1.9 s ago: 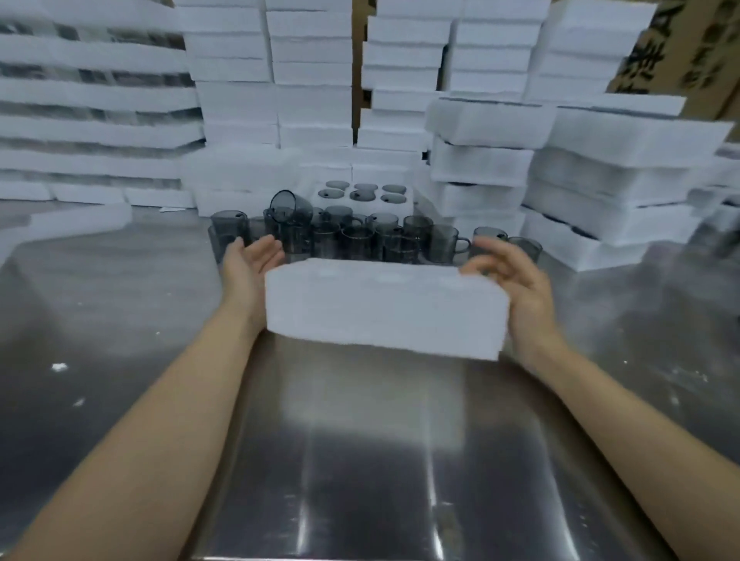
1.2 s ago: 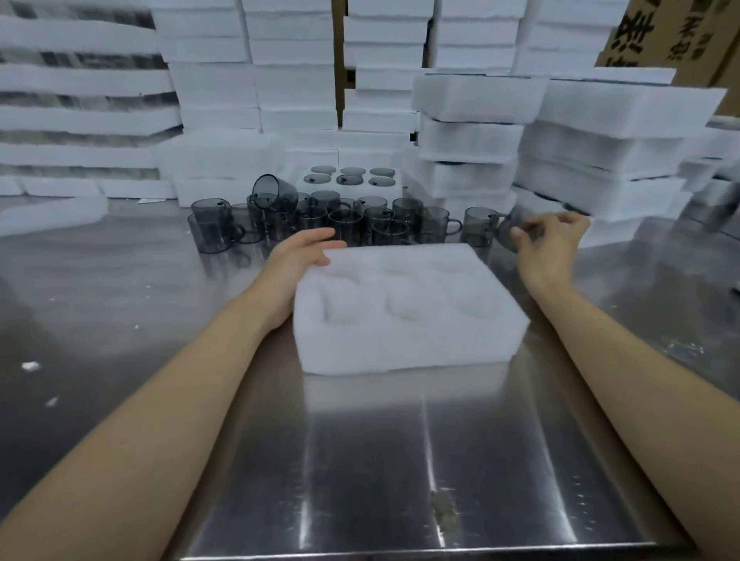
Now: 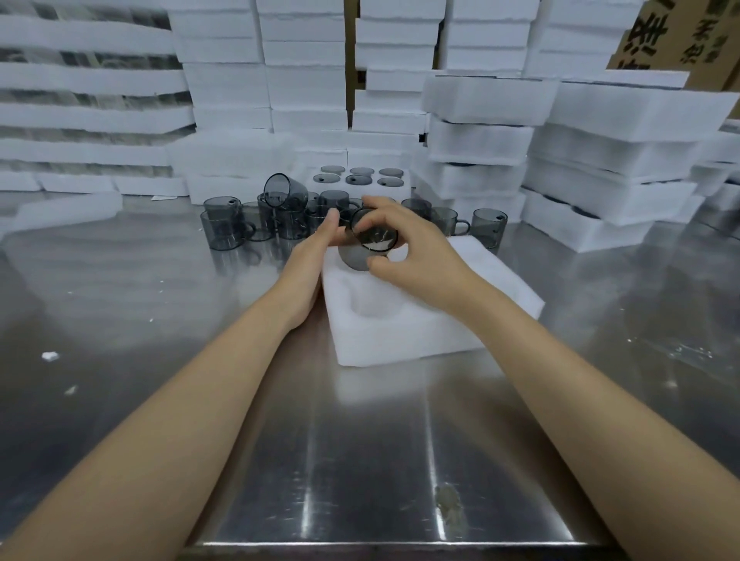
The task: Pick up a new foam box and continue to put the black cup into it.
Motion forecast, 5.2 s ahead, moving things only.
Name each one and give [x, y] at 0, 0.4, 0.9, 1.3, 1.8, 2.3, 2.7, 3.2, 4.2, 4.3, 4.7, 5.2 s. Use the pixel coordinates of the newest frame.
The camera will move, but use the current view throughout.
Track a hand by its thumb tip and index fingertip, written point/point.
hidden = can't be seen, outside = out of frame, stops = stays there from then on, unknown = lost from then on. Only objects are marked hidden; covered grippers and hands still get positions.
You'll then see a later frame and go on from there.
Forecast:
smoky black glass cup: [369, 239] [364, 242] [359, 251] [356, 260] [359, 261] stops
smoky black glass cup: [488, 228] [488, 228] [488, 228] [488, 228] [487, 227] [487, 227] [528, 207] [438, 196] [419, 227] [416, 239] [411, 249] [412, 256]
left hand: [342, 208]/[369, 235] [351, 220]/[369, 242] [354, 231]/[353, 241] [343, 245]/[347, 254] [346, 253]/[357, 237] [355, 266]/[370, 236] [351, 258]/[367, 248] [346, 250]/[364, 243] [348, 250]/[366, 244] [348, 249]/[365, 244] [348, 248]/[365, 240] [293, 231]/[285, 211]
right hand: [371, 261]/[354, 232] [371, 267]/[351, 217] [373, 259]/[346, 214] [355, 261]/[344, 233] [462, 210]/[438, 192] [503, 246]/[500, 205] [520, 219]/[524, 223] [443, 191]/[428, 204] [437, 224]/[429, 228] [436, 231]/[419, 233] [419, 245]/[421, 252] [399, 268]/[432, 274]

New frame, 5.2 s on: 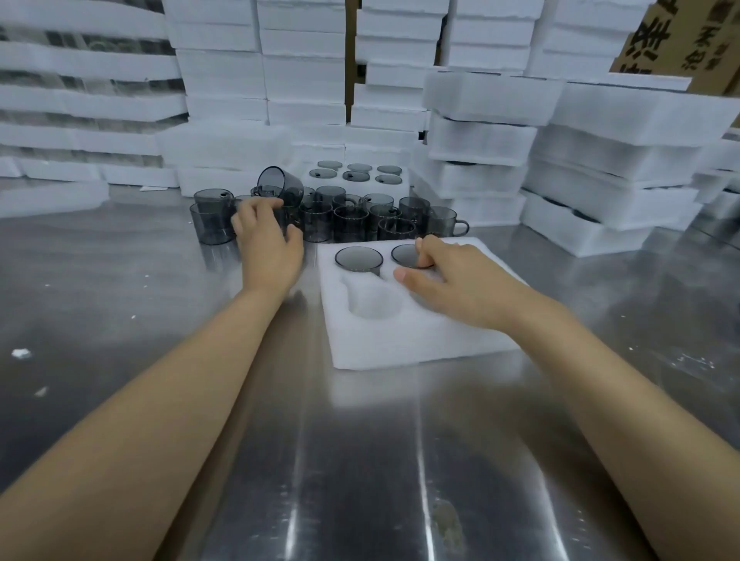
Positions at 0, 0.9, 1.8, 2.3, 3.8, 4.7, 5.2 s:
smoky black glass cup: [279, 185] [299, 169] [397, 220] [512, 223] [463, 248] stops
smoky black glass cup: [213, 227] [213, 227] [213, 227] [213, 227] [213, 227] [215, 224] [265, 243]
left hand: [287, 226]/[279, 206] [297, 188]/[297, 186] [383, 225]/[386, 196] [306, 226]/[319, 225] [253, 242]/[245, 204] [270, 239]/[248, 220] [283, 247]/[280, 249]
right hand: [397, 268]/[431, 275] [398, 266]/[430, 276] [410, 251]/[405, 234] [509, 184]/[507, 207] [431, 267]/[439, 238] stops

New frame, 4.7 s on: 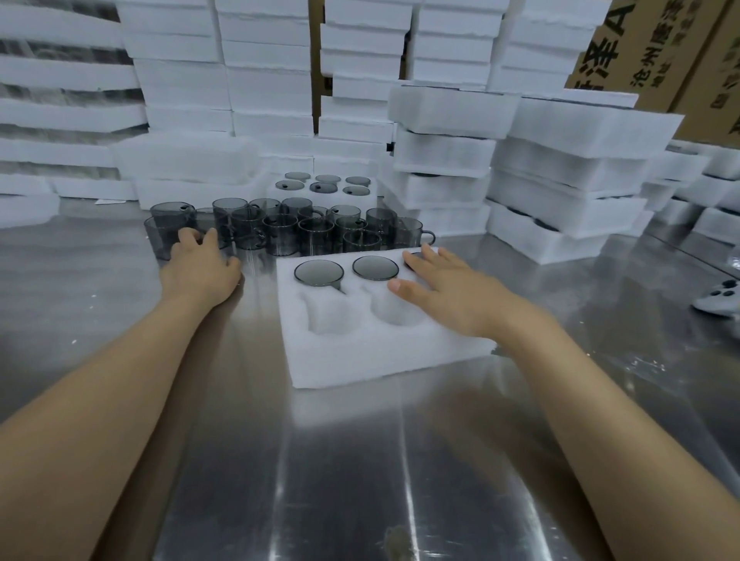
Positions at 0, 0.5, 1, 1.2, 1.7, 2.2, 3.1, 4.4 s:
smoky black glass cup: [169, 239] [222, 259] [269, 265] [264, 228] [348, 267] [322, 298] [318, 318] [314, 300]
smoky black glass cup: [208, 223] [208, 223] [208, 223] [208, 223] [208, 223] [208, 223] [205, 228] [279, 187]
left hand: [232, 254]/[208, 234] [243, 262]/[242, 264] [245, 260]/[249, 259] [232, 227]/[241, 228] [310, 243]/[325, 235] [262, 229]/[292, 243] [213, 259]/[201, 236] [258, 208]/[265, 203]
right hand: [391, 279]/[403, 250] [392, 280]/[404, 249] [390, 280]/[404, 252] [399, 260]/[403, 229] [343, 277]/[356, 267] [299, 305]/[343, 300] [295, 386]/[293, 281] [390, 250]/[389, 194]

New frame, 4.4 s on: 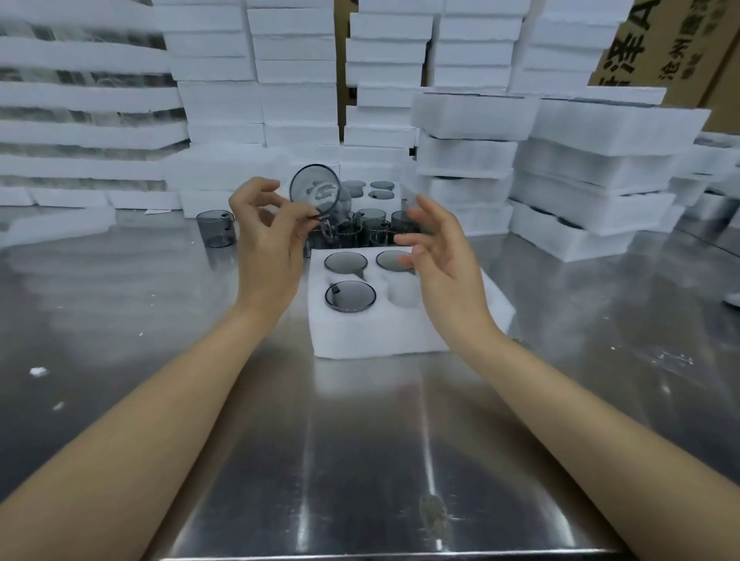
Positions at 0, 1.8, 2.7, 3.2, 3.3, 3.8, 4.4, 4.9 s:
smoky black glass cup: [318, 194] [407, 275] [401, 295] [407, 293] stops
smoky black glass cup: [216, 228] [216, 228] [216, 228] [237, 238] [263, 249] [356, 225] [411, 225] [470, 249]
left hand: [298, 213]/[304, 209] [312, 259]/[298, 240] [245, 250]/[218, 217] [261, 245]/[240, 235] [278, 249]/[246, 234] [379, 253]/[353, 180] [395, 275]/[396, 207] [316, 228]/[331, 233]
right hand: [419, 249]/[417, 197] [379, 279]/[400, 248] [358, 338]/[388, 259] [368, 288]/[392, 295] [387, 265]/[412, 306] [384, 278]/[373, 229] [392, 243]/[410, 263] [450, 260]/[510, 261]

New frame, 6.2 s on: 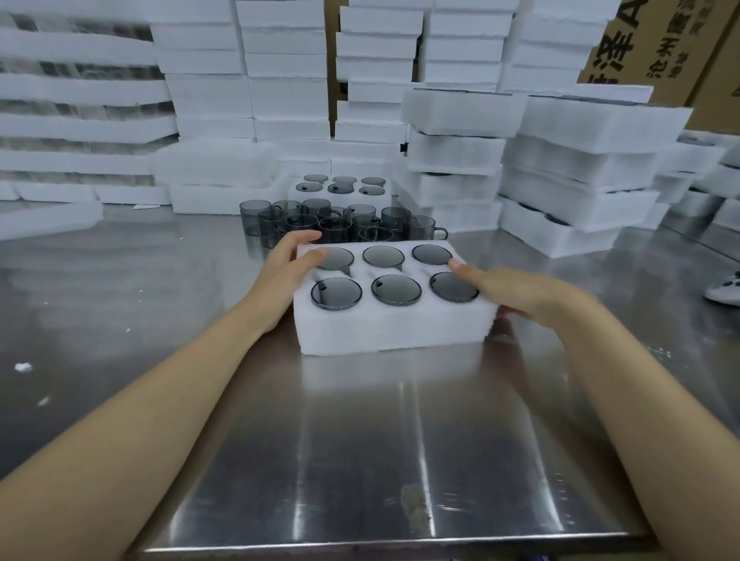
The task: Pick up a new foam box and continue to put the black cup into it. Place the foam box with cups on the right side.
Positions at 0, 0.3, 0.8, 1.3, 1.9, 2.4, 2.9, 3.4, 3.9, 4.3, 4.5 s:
white six-slot foam tray: [394, 296] [385, 277] [390, 224] [315, 129] [350, 170] stops
smoky black glass cup: [333, 259] [314, 247] [327, 199] [261, 102] [319, 149] stops
smoky black glass cup: [383, 256] [368, 235] [379, 186] [303, 91] [349, 150] stops
smoky black glass cup: [431, 253] [419, 222] [433, 170] [340, 83] [378, 151] stops
smoky black glass cup: [335, 293] [325, 293] [326, 238] [286, 138] [318, 159] stops
smoky black glass cup: [395, 289] [387, 280] [387, 224] [330, 124] [351, 160] stops
smoky black glass cup: [454, 287] [447, 266] [453, 208] [369, 114] [385, 161] stops
white six-slot foam tray: [216, 163] [216, 163] [216, 163] [216, 163] [216, 163] [222, 163] [219, 167] [287, 79] [348, 291] [337, 297] [319, 302]
left hand: [324, 246]/[325, 231] [306, 229]/[306, 213] [324, 243]/[339, 238] [280, 143]/[271, 143] [310, 147]/[303, 169] [228, 176]/[213, 160] [233, 178]/[234, 142] [354, 144]/[352, 117] [411, 291]/[399, 269] [281, 257]/[282, 233] [257, 264]/[267, 238]
right hand: [442, 271]/[452, 304] [443, 273]/[427, 252] [483, 196]/[460, 193] [373, 253]/[378, 208] [366, 267]/[343, 250] [374, 277]/[354, 269] [370, 290]/[353, 292] [395, 271]/[377, 258] [453, 247]/[446, 235] [425, 254]/[415, 228] [405, 266]/[392, 226]

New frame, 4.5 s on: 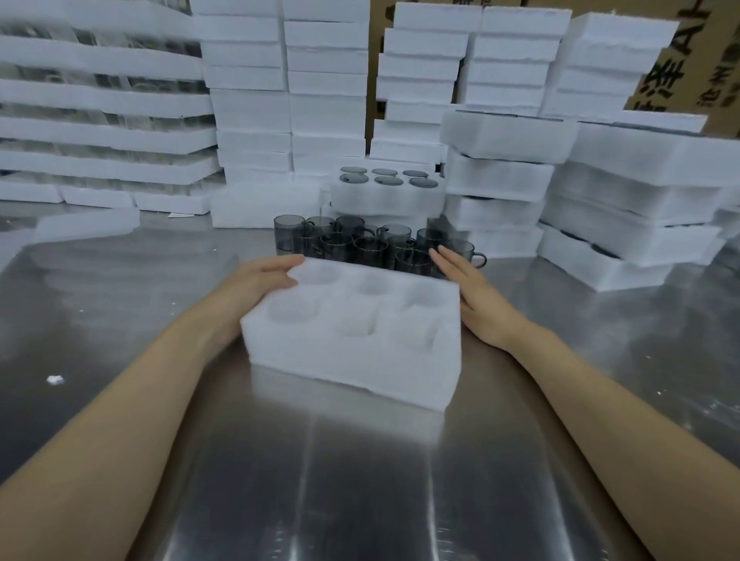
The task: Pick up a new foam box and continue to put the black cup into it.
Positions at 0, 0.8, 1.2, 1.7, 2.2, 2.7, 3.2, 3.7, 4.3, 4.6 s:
white six-slot foam tray: [356, 329] [425, 315] [467, 314] [471, 317] [470, 317] [471, 317] [470, 317] [459, 315] [424, 351] [428, 349]
smoky black glass cup: hidden [523, 170] [419, 239] [402, 256] [399, 259] [399, 262] [393, 270] [393, 271] [374, 286] [375, 285]
left hand: [292, 283]/[304, 257] [339, 278]/[348, 264] [373, 281]/[383, 263] [378, 280]/[382, 244] [369, 274]/[376, 247] [382, 264]/[384, 249] [389, 276]/[390, 252] [371, 280]/[391, 264] [351, 295]/[370, 264] [353, 292]/[373, 266]
right hand: [443, 292]/[432, 251] [520, 196]/[514, 191] [433, 244]/[419, 247] [403, 253]/[395, 276] [394, 261]/[399, 263] [391, 264]/[403, 232] [393, 281]/[381, 267] [458, 251]/[438, 243] [499, 273]/[492, 245] [474, 272]/[469, 255]

